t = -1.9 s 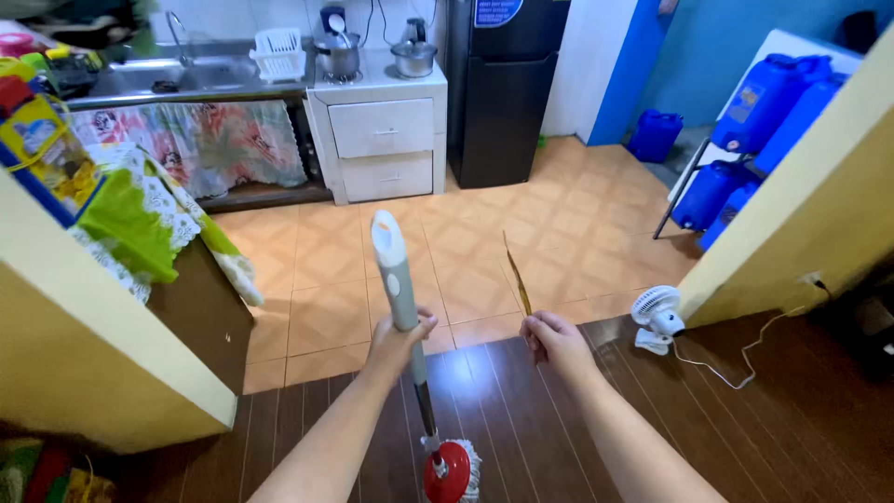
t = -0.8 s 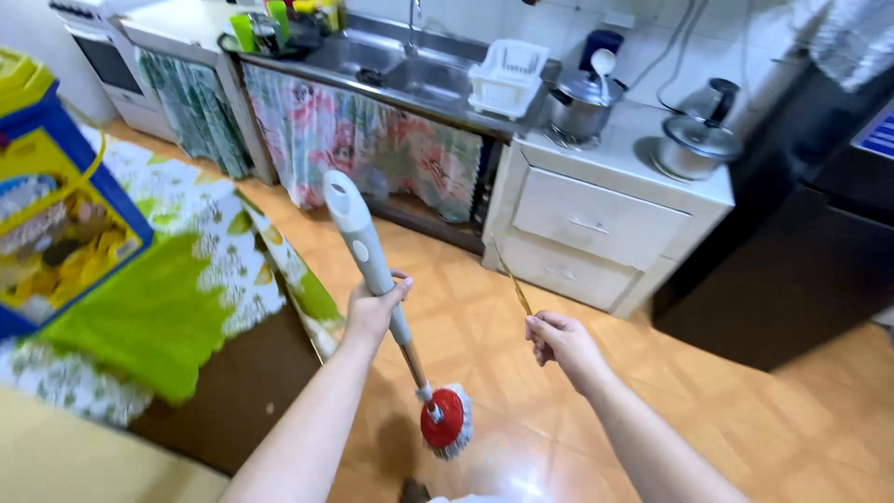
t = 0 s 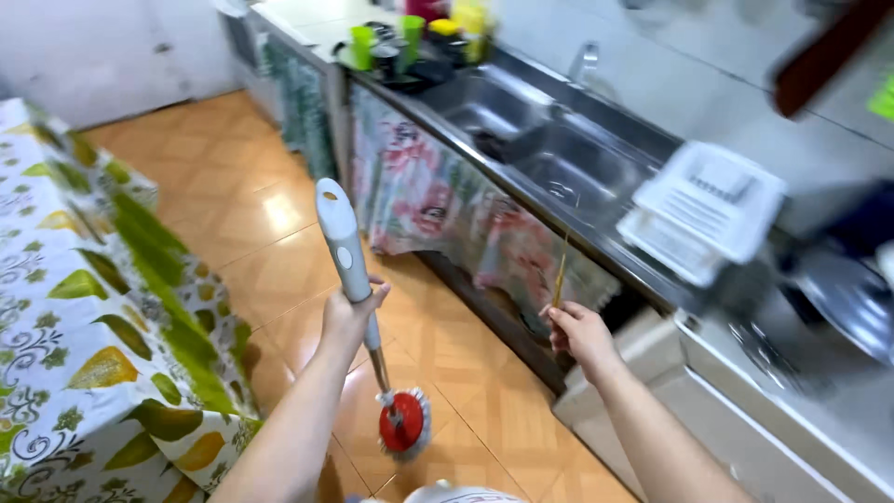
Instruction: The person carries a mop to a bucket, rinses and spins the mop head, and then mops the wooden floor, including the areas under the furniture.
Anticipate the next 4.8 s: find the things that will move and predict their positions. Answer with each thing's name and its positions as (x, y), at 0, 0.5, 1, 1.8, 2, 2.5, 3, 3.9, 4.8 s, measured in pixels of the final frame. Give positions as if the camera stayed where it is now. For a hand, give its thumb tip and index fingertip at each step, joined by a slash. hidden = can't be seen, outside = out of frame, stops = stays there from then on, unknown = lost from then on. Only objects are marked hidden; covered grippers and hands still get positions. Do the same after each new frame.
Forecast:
spin mop with red head and grey handle: (373, 342) (287, 194) (226, 127) (131, 97) (106, 81) (64, 87) (72, 111) (105, 89) (246, 197)
thin dried yellow-brown leaf: (562, 271) (384, 130) (337, 77) (186, 23) (154, 41) (71, 84) (11, 138) hidden hidden
left hand: (386, 290)/(381, 285) (276, 155)/(274, 157) (225, 90)/(224, 94) (118, 75)/(121, 80) (95, 63)/(97, 68) (75, 84)/(76, 92) (85, 103)/(89, 115) (115, 74)/(119, 85) (261, 169)/(278, 189)
right hand: (553, 310)/(544, 316) (391, 169)/(387, 177) (347, 108)/(345, 114) (202, 44)/(200, 45) (171, 48)/(172, 50) (85, 84)/(87, 88) (33, 123)/(33, 128) (150, 90)/(142, 104) (254, 193)/(258, 198)

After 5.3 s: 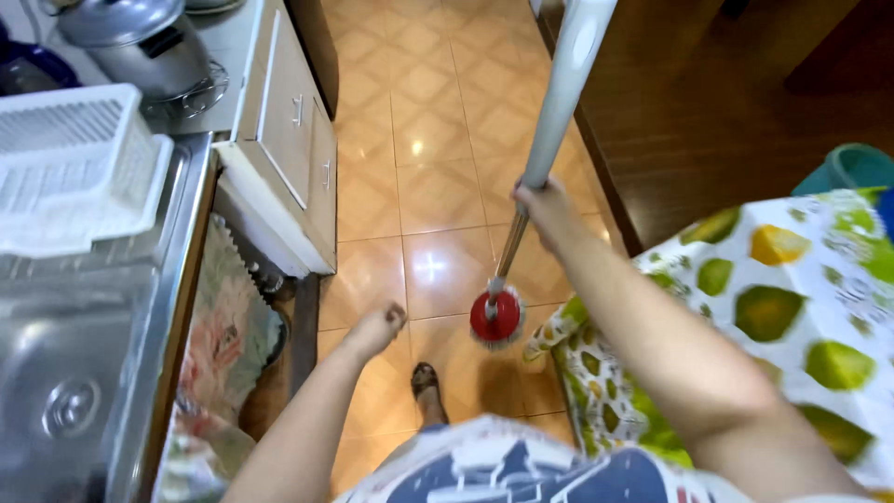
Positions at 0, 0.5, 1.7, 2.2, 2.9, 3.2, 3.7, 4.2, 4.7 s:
spin mop with red head and grey handle: (527, 198) (567, 13) outside outside outside outside outside outside outside
left hand: (405, 317)/(402, 314) (511, 142)/(510, 113) outside outside outside outside outside outside outside
right hand: (515, 193)/(517, 186) outside outside outside outside outside outside outside outside

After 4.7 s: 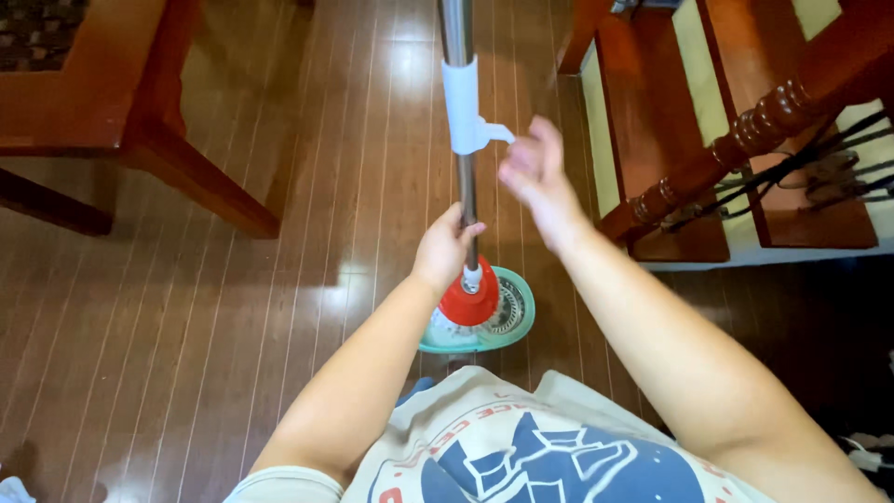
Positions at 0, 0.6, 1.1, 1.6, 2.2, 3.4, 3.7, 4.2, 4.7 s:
spin mop with red head and grey handle: (464, 126) (517, 132) (491, 133) (444, 198) (425, 257) (438, 286) (443, 281) (433, 273) (440, 266)
left hand: (484, 227)/(472, 226) (474, 308)/(458, 249) (453, 310)/(432, 247) (404, 194)/(407, 130) (442, 273)/(447, 254) (440, 299)/(427, 247) (459, 288)/(460, 260) (471, 265)/(468, 239) (474, 273)/(470, 240)
right hand: (507, 169)/(534, 124) (479, 155)/(491, 161) (446, 161)/(459, 166) (417, 227)/(417, 215) (397, 257)/(403, 204) (429, 298)/(423, 286) (422, 303)/(418, 276) (445, 319)/(430, 296) (416, 289)/(410, 262)

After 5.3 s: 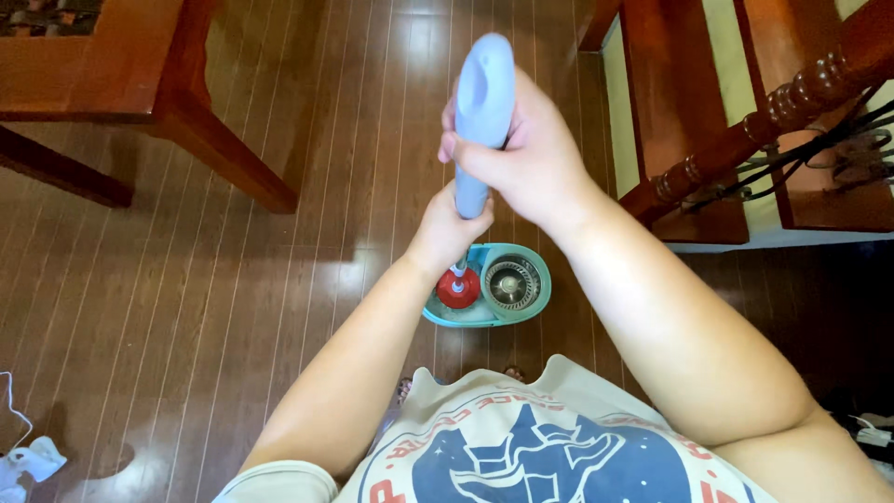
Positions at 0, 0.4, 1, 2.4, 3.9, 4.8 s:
spin mop with red head and grey handle: (469, 210) (475, 223) (479, 219) (469, 237) (474, 209) (459, 271)
left hand: (492, 205)/(487, 192) (499, 226)/(498, 197) (497, 225)/(498, 205) (504, 239)/(500, 222) (496, 213)/(497, 191) (473, 279)/(476, 273)
right hand: (453, 147)/(460, 109) (461, 178)/(472, 154) (461, 170)/(475, 142) (456, 204)/(465, 179) (451, 113)/(480, 86) (437, 267)/(447, 251)

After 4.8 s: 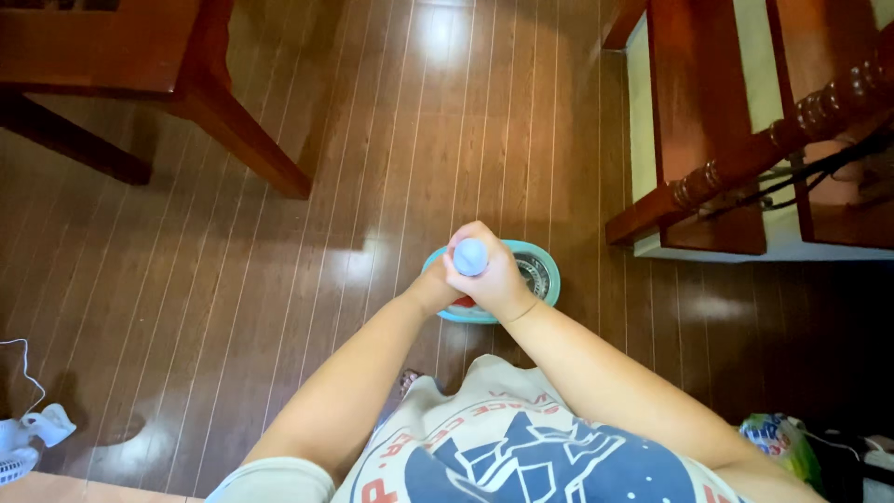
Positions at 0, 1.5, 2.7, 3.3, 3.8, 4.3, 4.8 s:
spin mop with red head and grey handle: (468, 265) (477, 248) (473, 237) (477, 204) (484, 246) (474, 265) (499, 202)
left hand: (482, 275)/(484, 269) (531, 164)/(552, 171) (485, 164)/(491, 166) (514, 98)/(531, 108) (499, 204)/(513, 211) (490, 256)/(493, 250) (552, 112)/(565, 92)
right hand: (446, 261)/(457, 244) (464, 211)/(486, 159) (464, 225)/(468, 214) (465, 159)/(476, 118) (457, 230)/(461, 208) (461, 277)/(457, 259) (489, 157)/(494, 128)

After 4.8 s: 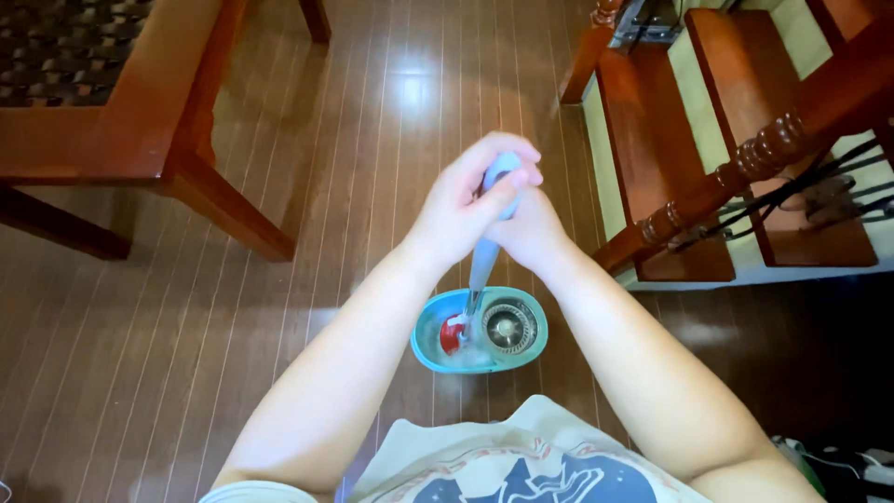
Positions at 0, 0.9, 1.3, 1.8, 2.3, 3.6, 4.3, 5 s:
spin mop with red head and grey handle: (483, 258) (498, 252) (566, 231) (594, 240) (615, 217) (553, 279) (589, 244) (566, 292)
left hand: (523, 179)/(533, 161) (511, 273)/(508, 251) (596, 244)/(590, 212) (515, 359)/(514, 328) (508, 370)/(503, 339) (467, 355)/(460, 326) (647, 223)/(631, 201) (555, 319)/(552, 291)
right hand: (469, 216)/(471, 190) (562, 219)/(567, 178) (523, 260)/(528, 234) (595, 218)/(606, 206) (625, 194)/(638, 182) (529, 295)/(531, 292) (547, 278)/(551, 249) (568, 285)/(574, 275)

